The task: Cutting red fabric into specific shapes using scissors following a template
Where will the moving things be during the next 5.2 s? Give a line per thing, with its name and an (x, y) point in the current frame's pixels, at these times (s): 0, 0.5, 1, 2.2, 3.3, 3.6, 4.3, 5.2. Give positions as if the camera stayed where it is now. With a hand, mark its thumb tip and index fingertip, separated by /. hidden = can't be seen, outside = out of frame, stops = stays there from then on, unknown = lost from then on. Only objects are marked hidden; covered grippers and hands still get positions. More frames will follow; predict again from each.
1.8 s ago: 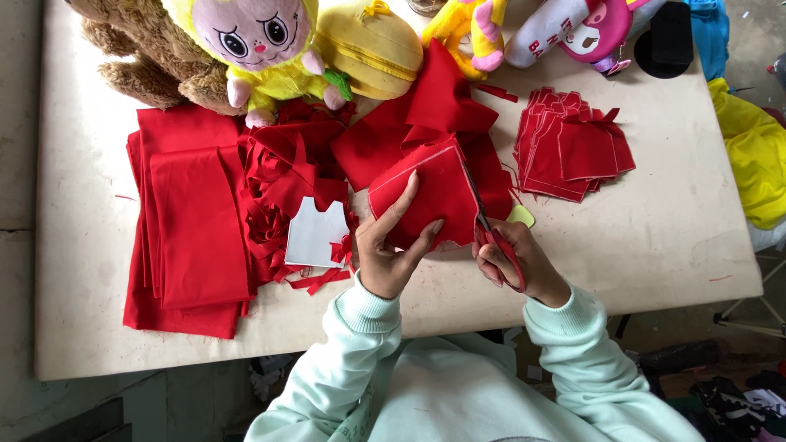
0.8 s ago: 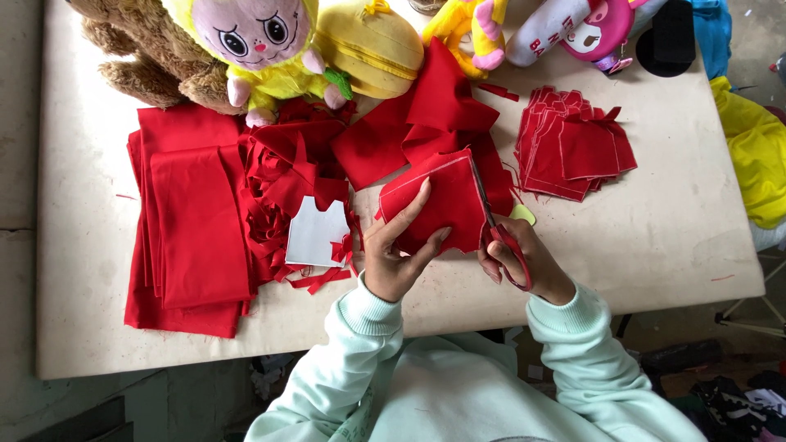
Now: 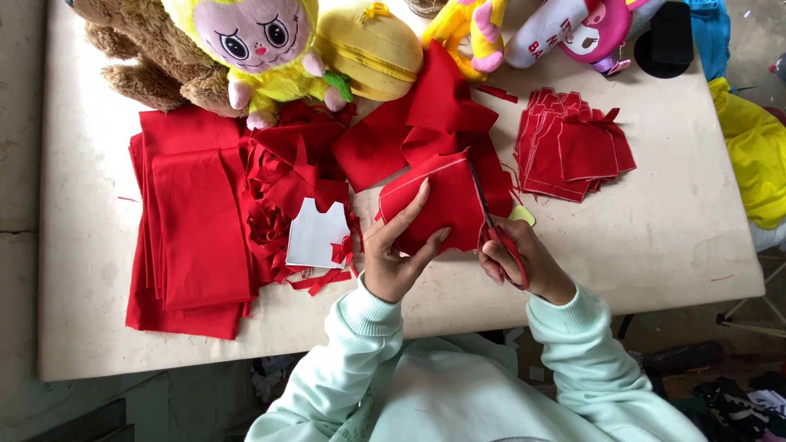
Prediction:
red-handled scissors: (493, 230) (496, 227) (496, 225) (494, 238) (496, 244) (499, 246) (501, 249) (503, 252)
red fabric piece with chalk outline: (435, 206) (440, 211) (440, 211) (414, 220) (408, 224) (406, 226) (405, 228) (410, 232)
left hand: (447, 234)/(426, 189) (453, 237)/(433, 190) (451, 236)/(433, 191) (410, 232)/(404, 184) (395, 235)/(399, 193) (393, 235)/(399, 193) (399, 237)/(409, 192) (403, 245)/(416, 197)
right hand: (478, 245)/(484, 262) (493, 243)/(474, 253) (488, 242)/(481, 258) (500, 266)/(489, 262) (494, 272)/(498, 270) (496, 275)/(505, 273) (499, 280)/(510, 274) (503, 278)/(516, 270)

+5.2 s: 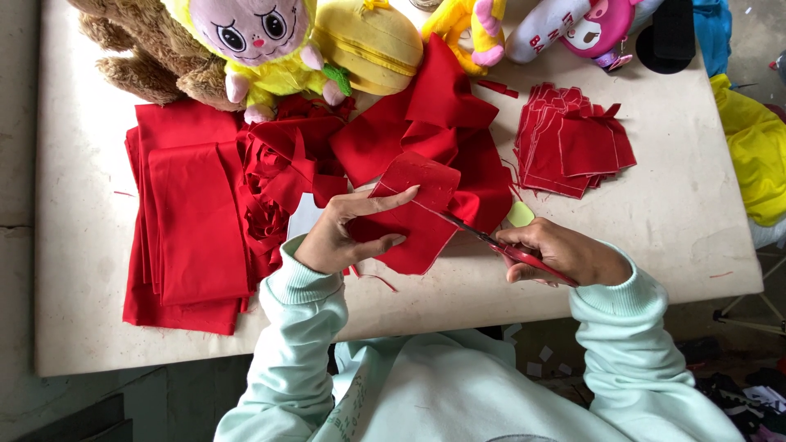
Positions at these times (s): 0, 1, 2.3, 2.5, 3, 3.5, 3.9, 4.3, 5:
red fabric piece with chalk outline: (409, 230) (417, 232) (426, 234) (427, 235) (425, 234) (425, 233) (434, 239) (434, 239) (432, 232)
left hand: (402, 242)/(415, 194) (408, 242)/(423, 197) (419, 246)/(435, 199) (420, 246)/(435, 200) (419, 243)/(435, 196) (420, 242)/(436, 192) (423, 248)/(440, 199) (423, 249)/(439, 199) (421, 229)/(437, 191)

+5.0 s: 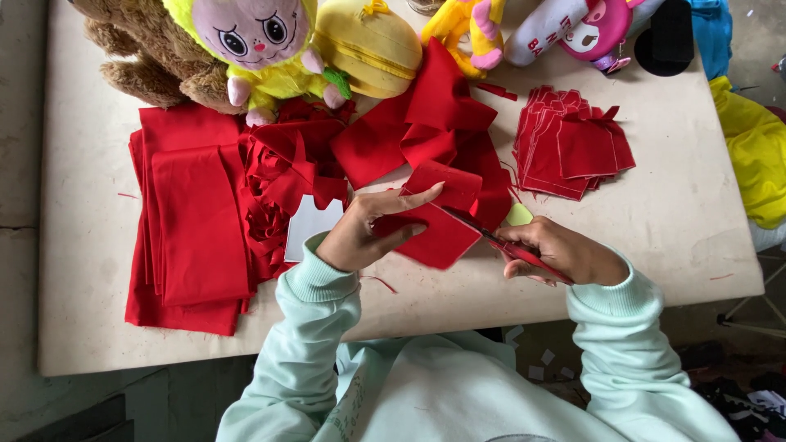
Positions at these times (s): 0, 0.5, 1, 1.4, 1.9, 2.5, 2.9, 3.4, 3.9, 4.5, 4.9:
red fabric piece with chalk outline: (430, 232) (439, 241) (440, 241) (439, 241) (441, 240) (444, 242) (441, 240) (442, 241) (447, 245) (442, 242) (431, 241)
left hand: (419, 229)/(434, 192) (435, 242)/(454, 190) (435, 244)/(456, 190) (434, 244)/(453, 191) (435, 236)/(451, 183) (439, 236)/(453, 187) (437, 232)/(452, 180) (441, 236)/(454, 181) (444, 241)/(457, 188) (441, 239)/(454, 185) (438, 240)/(452, 188)

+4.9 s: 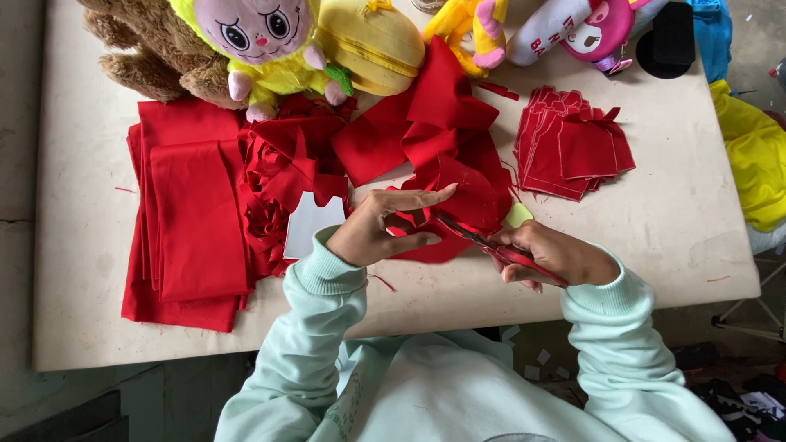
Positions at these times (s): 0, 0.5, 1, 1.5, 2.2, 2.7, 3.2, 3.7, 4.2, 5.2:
red-handled scissors: (494, 249) (492, 250) (491, 250) (502, 226) (481, 224) (470, 242) stops
red fabric piece with chalk outline: (432, 239) (434, 239) (433, 246) (428, 240) (421, 253) (424, 241) stops
left hand: (440, 238)/(454, 186) (439, 236)/(455, 192) (436, 246)/(457, 197) (424, 238)/(428, 151) (430, 220)/(414, 132) (428, 208)/(400, 128) (425, 202)/(395, 127) (424, 204)/(396, 127) (424, 207)/(396, 129) (420, 197)/(387, 123)
right hand: (496, 281)/(503, 274) (497, 284)/(492, 274) (495, 282)/(511, 275) (501, 264)/(494, 252) (481, 252)/(462, 253) (463, 267)/(452, 258) (462, 267)/(454, 260) (461, 266)/(449, 259) (462, 265)/(451, 258) (460, 265)/(460, 264)

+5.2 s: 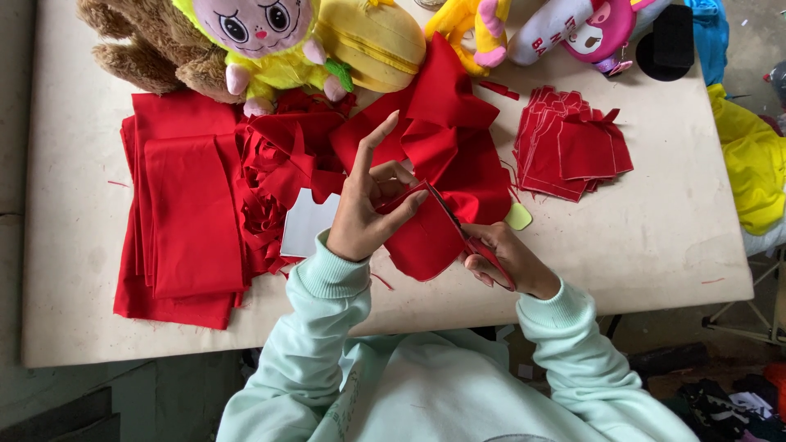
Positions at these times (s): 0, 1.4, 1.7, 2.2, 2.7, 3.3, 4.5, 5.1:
red-handled scissors: (470, 242) (468, 242) (469, 243) (477, 229) (475, 194) (494, 192) (612, 177) (470, 209)
red fabric piece with chalk outline: (422, 238) (427, 241) (429, 241) (433, 231) (428, 238) (430, 218) (572, 157) (572, 157)
large crumpled red fabric: (432, 115) (432, 115) (432, 115) (432, 115) (432, 115) (432, 115) (432, 115) (427, 138)
left hand: (423, 195)/(391, 119) (431, 204)/(401, 122) (431, 201)/(400, 119) (428, 200)/(397, 119) (441, 210)/(429, 138) (407, 208)/(392, 152) (437, 264)/(434, 259) (404, 219)/(418, 199)
right hand: (462, 264)/(461, 263) (465, 266)/(453, 263) (464, 266)/(453, 263) (471, 250)/(453, 249) (441, 221)/(450, 206) (452, 213)/(465, 195) (582, 162)/(604, 161) (450, 228)/(466, 201)

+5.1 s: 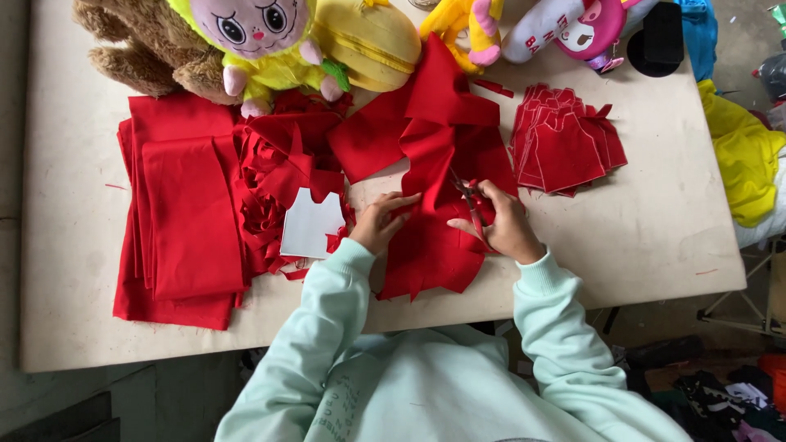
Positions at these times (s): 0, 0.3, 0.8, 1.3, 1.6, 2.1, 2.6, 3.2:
red-handled scissors: (472, 206) (463, 192) (465, 159) stops
white vest-shaped template: (312, 226) (312, 226) (312, 226) (312, 226) (312, 226) (312, 226) (319, 216) (323, 188)
small red fabric offcut: hidden hidden (445, 221) (459, 252) (460, 269) (368, 233) stops
left hand: (406, 217)/(420, 197) (399, 176)/(415, 142) (444, 209)/(410, 162) (462, 252)/(466, 244) (465, 261)/(458, 259) (363, 225)/(355, 215) (328, 227)/(288, 199) (306, 203)/(316, 208)
right hand: (452, 225)/(468, 199) (438, 200)/(454, 171) (461, 170)/(476, 146) stops

